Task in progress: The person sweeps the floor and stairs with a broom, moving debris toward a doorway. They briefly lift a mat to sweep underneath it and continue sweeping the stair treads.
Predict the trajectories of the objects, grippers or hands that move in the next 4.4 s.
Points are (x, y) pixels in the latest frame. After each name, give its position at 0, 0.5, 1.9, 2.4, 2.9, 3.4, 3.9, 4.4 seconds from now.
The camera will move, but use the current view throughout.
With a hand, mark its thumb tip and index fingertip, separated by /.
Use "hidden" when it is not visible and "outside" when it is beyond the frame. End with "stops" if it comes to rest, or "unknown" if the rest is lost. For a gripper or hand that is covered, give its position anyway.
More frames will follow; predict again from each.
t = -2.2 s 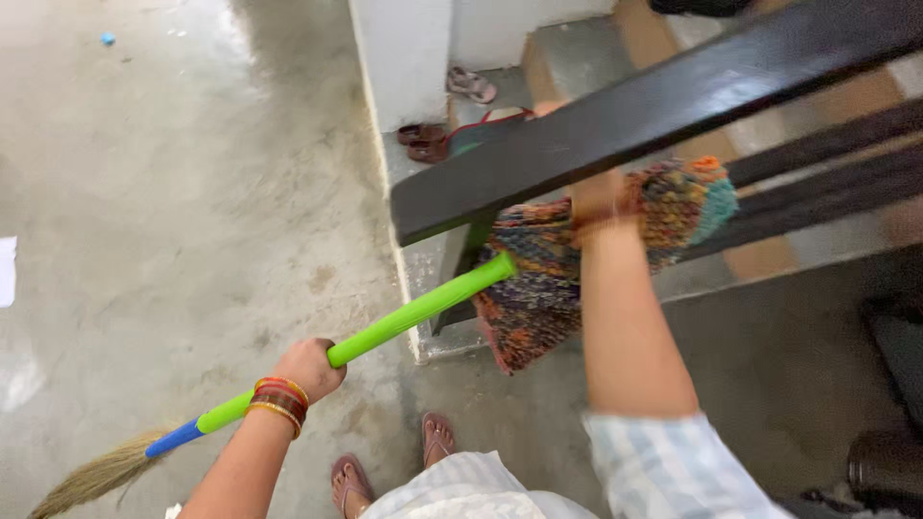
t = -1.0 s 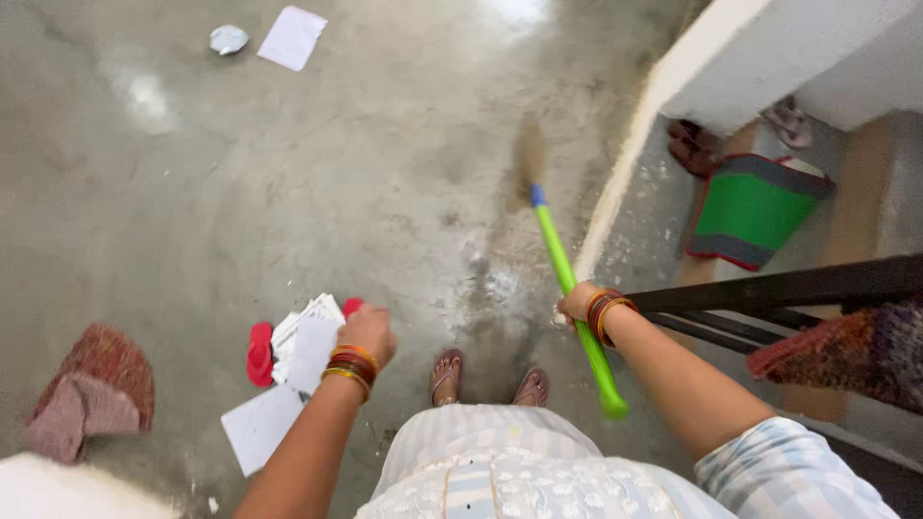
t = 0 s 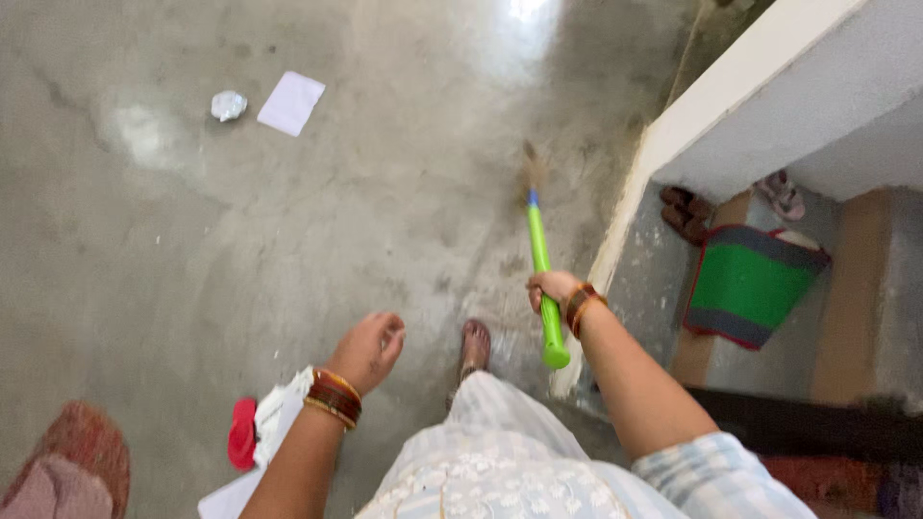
grass broom with green handle: (539, 248) (512, 203) outside outside outside outside outside outside
left hand: (400, 332)/(398, 328) (481, 200)/(478, 196) outside outside outside outside outside outside
right hand: (528, 282)/(532, 284) (517, 231)/(530, 228) outside outside outside outside outside outside

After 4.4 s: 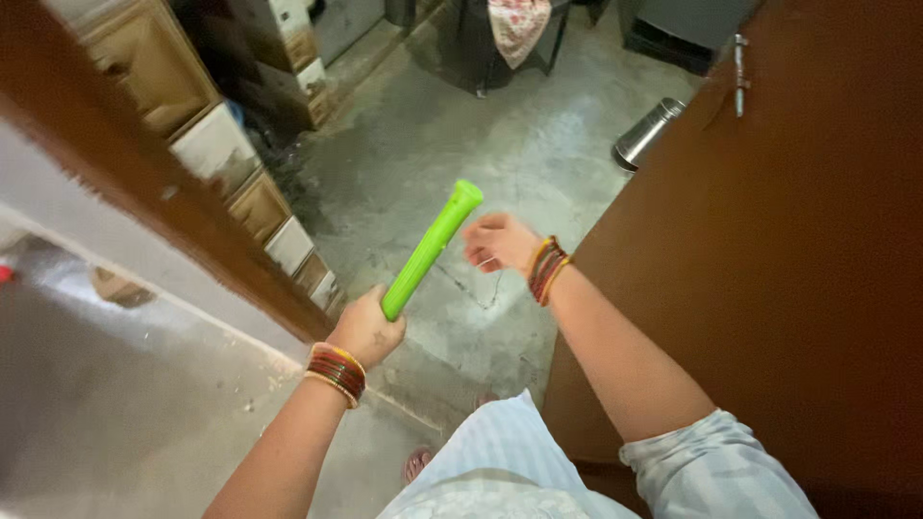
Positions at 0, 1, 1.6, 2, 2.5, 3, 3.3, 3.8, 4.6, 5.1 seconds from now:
grass broom with green handle: (411, 277) (541, 126) (489, 154) (443, 148) (360, 181) (278, 249) (239, 309) (190, 335) (220, 388) outside
orange-brown door with hasp bolt: (786, 259) (853, 181) (781, 166) (716, 158) (637, 182) (572, 175) (533, 183) (514, 211) (517, 222) (464, 247)
left hand: (403, 315)/(392, 300) (527, 145)/(519, 140) (489, 158)/(484, 161) (428, 168)/(423, 165) (332, 205)/(328, 199) (266, 295)/(264, 284) (228, 361)/(228, 361) (182, 392)/(181, 391) (218, 399)/(222, 398) (242, 471)/(239, 461)
right hand: (469, 235)/(466, 239) (751, 25)/outside (719, 7)/outside (553, 31)/outside (379, 74)/(391, 25) (355, 233)/(361, 196) (321, 249)/(332, 212) (284, 260)/(297, 265) (258, 275)/(262, 278) (246, 469)/(226, 440)

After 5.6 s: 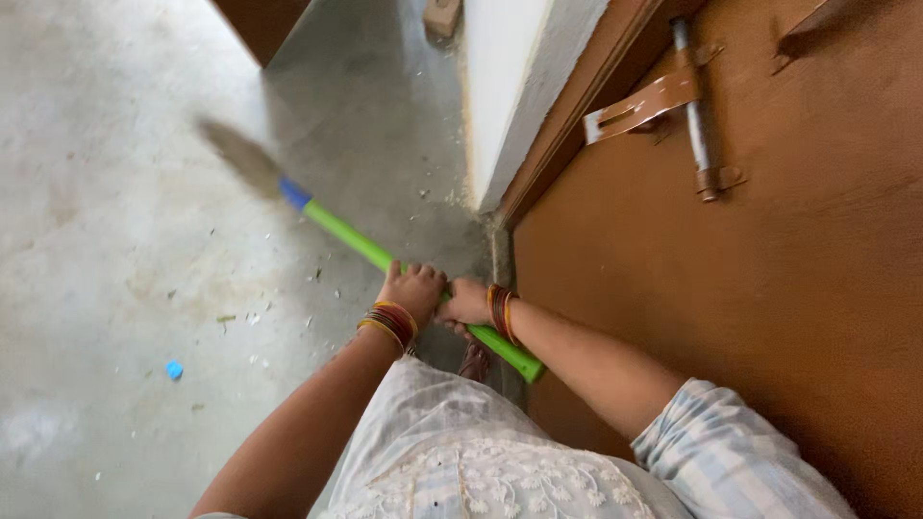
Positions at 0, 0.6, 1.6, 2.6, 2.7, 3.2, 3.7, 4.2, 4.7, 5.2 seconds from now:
grass broom with green handle: (363, 245) (430, 298) (445, 398) (445, 463) (421, 500) outside (340, 443) (214, 444) (386, 276) (183, 323)
left hand: (430, 299)/(437, 279) (345, 405)/(349, 394) (306, 498)/(304, 451) outside outside outside outside outside/(240, 477) (234, 441)/(247, 418) (184, 367)/(201, 349)
right hand: (439, 317)/(445, 314) (447, 343)/(453, 344) (448, 437)/(450, 436) (436, 481)/(445, 478) (417, 518)/(431, 508) outside (328, 455)/(340, 455) (261, 478)/(270, 478) (379, 304)/(385, 305) (232, 355)/(247, 358)

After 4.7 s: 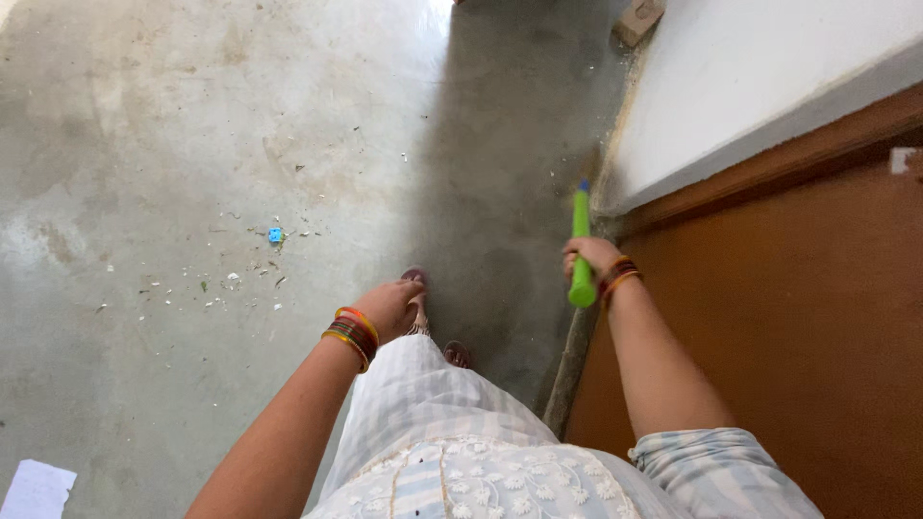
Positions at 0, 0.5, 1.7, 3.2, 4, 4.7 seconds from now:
grass broom with green handle: (581, 223) (392, 187) (465, 69) outside outside outside
left hand: (414, 306)/(425, 292) (379, 225)/(390, 217) (466, 107)/(465, 105) outside outside outside
right hand: (563, 246)/(563, 249) (427, 232)/(432, 241) (494, 118)/(498, 127) outside outside outside

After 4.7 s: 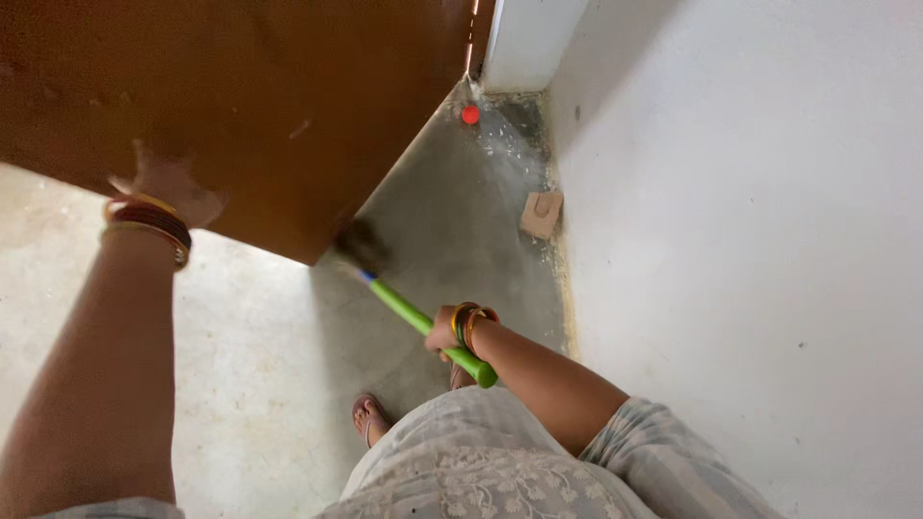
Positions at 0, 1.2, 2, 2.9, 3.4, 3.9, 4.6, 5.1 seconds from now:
grass broom with green handle: (408, 311) (109, 464) outside outside outside outside outside outside
dark brown door with slim bolt: (245, 108) (93, 137) outside outside outside outside outside outside
left hand: (224, 189)/(203, 158) (196, 446)/(181, 408) outside outside outside outside outside outside
right hand: (438, 350)/(444, 351) (139, 472)/(175, 461) outside outside outside outside outside outside

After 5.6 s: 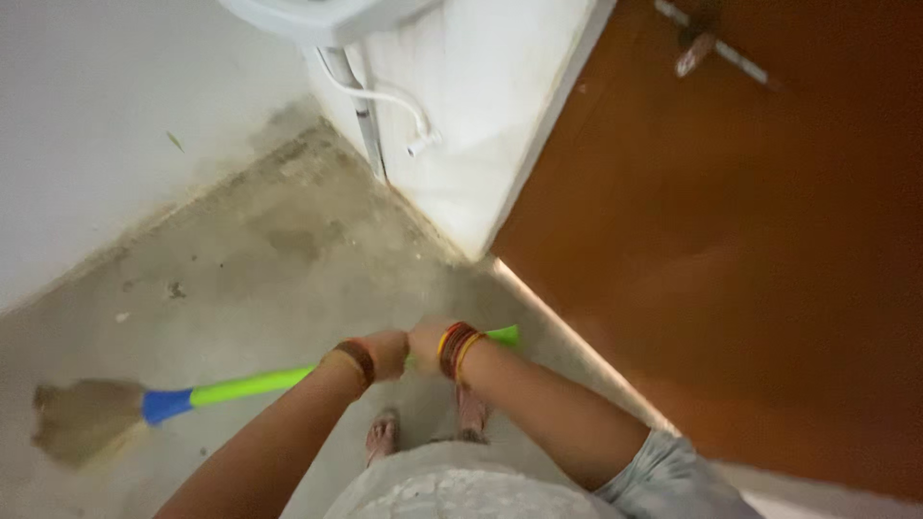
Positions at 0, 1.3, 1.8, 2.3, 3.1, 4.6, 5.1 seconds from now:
grass broom with green handle: (274, 381) outside (496, 490) (350, 491) outside (212, 360) (356, 224)
left hand: (392, 367)/(403, 361) outside outside outside outside (130, 426)/(141, 403) (144, 385)/(156, 368)
right hand: (427, 367)/(438, 359) outside outside outside outside (256, 393)/(266, 395) (364, 256)/(366, 259)

